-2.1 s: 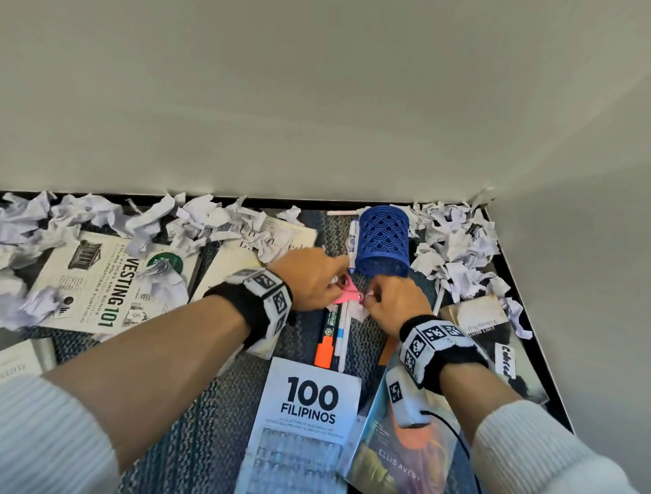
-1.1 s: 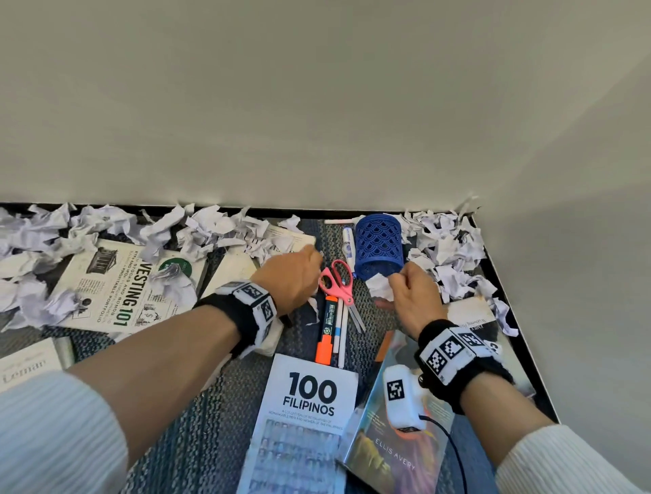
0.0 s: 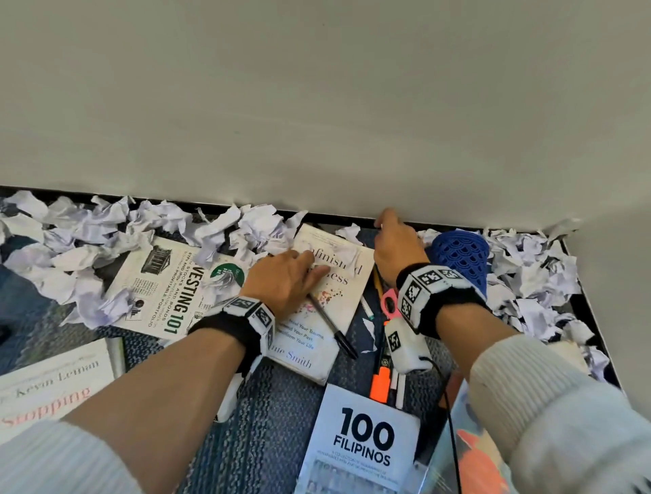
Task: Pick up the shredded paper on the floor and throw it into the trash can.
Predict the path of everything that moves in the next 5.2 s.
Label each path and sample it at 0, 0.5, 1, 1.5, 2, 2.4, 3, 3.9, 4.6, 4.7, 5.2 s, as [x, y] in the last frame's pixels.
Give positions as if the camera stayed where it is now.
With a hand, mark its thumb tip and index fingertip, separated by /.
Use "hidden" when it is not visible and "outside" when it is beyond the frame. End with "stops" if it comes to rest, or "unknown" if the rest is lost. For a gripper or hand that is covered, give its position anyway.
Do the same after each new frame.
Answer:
bunch of torn white paper: [254, 232] [255, 231] [255, 230] [246, 234] [233, 235] [224, 230] [202, 221] [182, 225] [67, 411] [68, 429] [87, 428]
left hand: [327, 264]/[307, 269] [318, 267]/[303, 263] [310, 274]/[301, 256] [304, 272]/[283, 277] [181, 254]/[160, 263] [245, 271]/[232, 254] [211, 228]/[194, 227] [179, 213]/[168, 221] [186, 367]/[172, 335] [177, 372]/[161, 350] [161, 367]/[160, 350]
right hand: [384, 239]/[381, 229] [358, 223]/[365, 225] [354, 254]/[361, 251] [369, 333]/[383, 320] [343, 245]/[345, 255] [288, 253]/[307, 236] [226, 235]/[241, 218] [202, 236]/[211, 222] [246, 405]/[228, 391] [245, 413]/[245, 397] [242, 388]/[250, 360]

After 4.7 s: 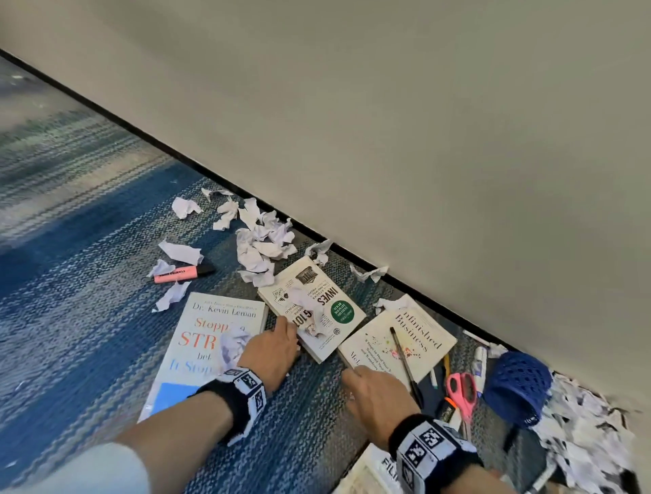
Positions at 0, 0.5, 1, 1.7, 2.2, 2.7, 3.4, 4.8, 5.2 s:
bunch of torn white paper: [235, 344] [242, 350] [215, 353] [224, 385] [277, 389] outside hidden hidden hidden
left hand: [297, 347]/[291, 328] [289, 338]/[288, 328] [237, 299]/[232, 303] [229, 383]/[252, 367] [280, 380]/[283, 369] outside unknown
right hand: [348, 392]/[346, 384] [358, 372]/[364, 359] [323, 311]/[327, 303] [273, 412]/[290, 409] [292, 388]/[297, 392] outside unknown

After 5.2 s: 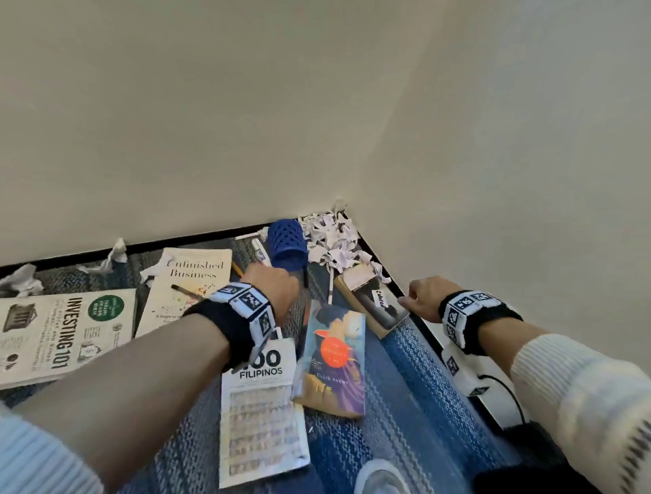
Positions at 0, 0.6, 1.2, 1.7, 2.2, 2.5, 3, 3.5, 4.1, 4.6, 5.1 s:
bunch of crumpled white paper shreds: [333, 240] [333, 240] [333, 231] [329, 233] [329, 232] [328, 231] [312, 230] [307, 235] [327, 234] [298, 234] [365, 238]
left hand: [286, 296]/[283, 289] [336, 264]/[323, 256] [339, 272]/[350, 238] [327, 259]/[318, 256] [319, 241]/[306, 247] [310, 246]/[310, 226] [310, 247]/[298, 230] [311, 247]/[300, 235] [313, 235]/[311, 236] [227, 225]/[225, 230] [333, 248]/[328, 244]
right hand: [400, 297]/[415, 301] [385, 270]/[387, 262] [370, 271]/[358, 249] [369, 278]/[371, 270] [367, 247]/[372, 253] [355, 232]/[353, 228] [314, 230]/[331, 209] [311, 242]/[310, 233] [336, 233]/[334, 232] [293, 228]/[291, 232] [369, 234]/[374, 253]

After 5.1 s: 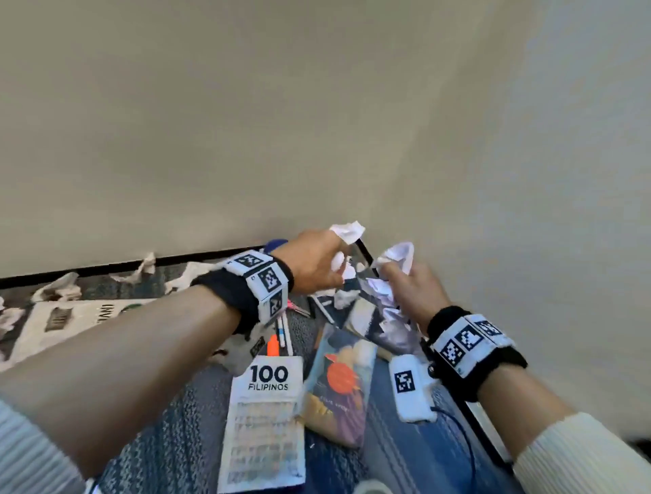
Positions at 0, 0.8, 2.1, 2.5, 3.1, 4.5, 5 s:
bunch of crumpled white paper shreds: [374, 267] outside hidden hidden hidden hidden hidden
small wad of white paper: hidden [347, 300] [347, 300] [347, 300] [347, 300] [353, 264] [342, 274]
left hand: [344, 275]/[340, 272] outside [476, 440]/[486, 443] unknown
right hand: [378, 264]/[382, 281] outside [569, 472]/[579, 473] [415, 326]/[428, 322] [357, 303]/[346, 287] [356, 269]/[357, 261] [342, 277]/[345, 273]

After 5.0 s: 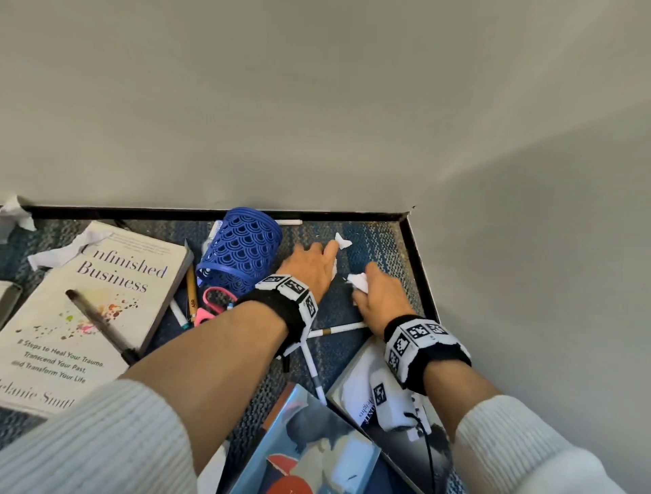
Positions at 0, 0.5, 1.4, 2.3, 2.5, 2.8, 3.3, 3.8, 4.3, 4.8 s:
blue mesh pen holder: [240, 252] [240, 252] [240, 252] [236, 258] [301, 276] [344, 282] stops
Unfinished Business book: [94, 316] [94, 316] [94, 316] [94, 316] [94, 316] [94, 316] [94, 316] [94, 316] [82, 305] [34, 312]
black ballpoint pen: [103, 327] [103, 327] [103, 327] [103, 327] [103, 327] [103, 327] [103, 327] [103, 327] [138, 386] [78, 340]
handful of white paper scraps: [335, 268] [295, 259] hidden [203, 224] [168, 232] [108, 247] [57, 255] [120, 282] [179, 307] [52, 235]
small wad of white paper: [358, 282] [346, 247] [391, 252] [362, 272] [351, 261] [324, 262] [189, 228] hidden hidden hidden
left hand: [324, 264]/[326, 253] [311, 296]/[299, 295] [292, 260]/[287, 245] [207, 224]/[186, 237] [238, 253]/[222, 282] [118, 257]/[115, 263] [50, 255]/[4, 238] [51, 268]/[42, 268] [178, 322]/[140, 299] [50, 273]/[26, 281]
right hand: [355, 290]/[363, 282] [340, 249]/[357, 252] [387, 255]/[385, 246] [356, 276]/[367, 280] [342, 270]/[349, 265] [322, 276]/[314, 254] [163, 228]/[194, 274] [224, 250]/[228, 231] [259, 267]/[265, 260] [160, 300]/[167, 292]

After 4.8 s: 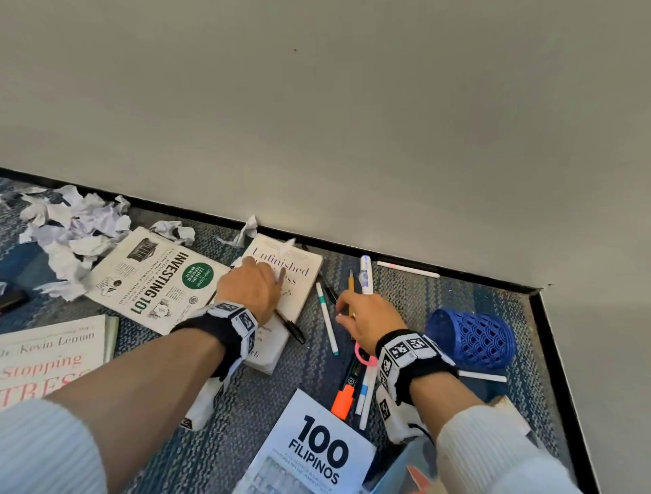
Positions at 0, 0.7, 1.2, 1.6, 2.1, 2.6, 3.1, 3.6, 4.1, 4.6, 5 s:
Unfinished Business book: [273, 297] [284, 326] [284, 326] [284, 326] [284, 326] [284, 326] [284, 326] [284, 326] [284, 326] hidden hidden
black ballpoint pen: [288, 324] [323, 368] [323, 368] [323, 368] [323, 368] [323, 368] hidden hidden hidden hidden hidden
handful of white paper scraps: [285, 250] [239, 264] [233, 311] [49, 205] outside outside outside outside outside outside outside
small wad of white paper: hidden [414, 315] hidden hidden hidden [113, 404] hidden hidden hidden hidden hidden
left hand: [283, 274]/[262, 275] [257, 281]/[245, 283] [228, 349]/[211, 343] [4, 251]/[10, 240] [28, 268]/[20, 285] outside outside outside outside outside outside
right hand: [338, 311]/[341, 307] [404, 314]/[400, 311] [247, 299]/[278, 337] outside/[93, 267] [143, 352]/[177, 324] [106, 409]/[133, 382] [48, 291]/[53, 291] [46, 304]/[60, 259] [47, 269]/[51, 259] [26, 269]/[21, 237] [6, 263]/[45, 229]

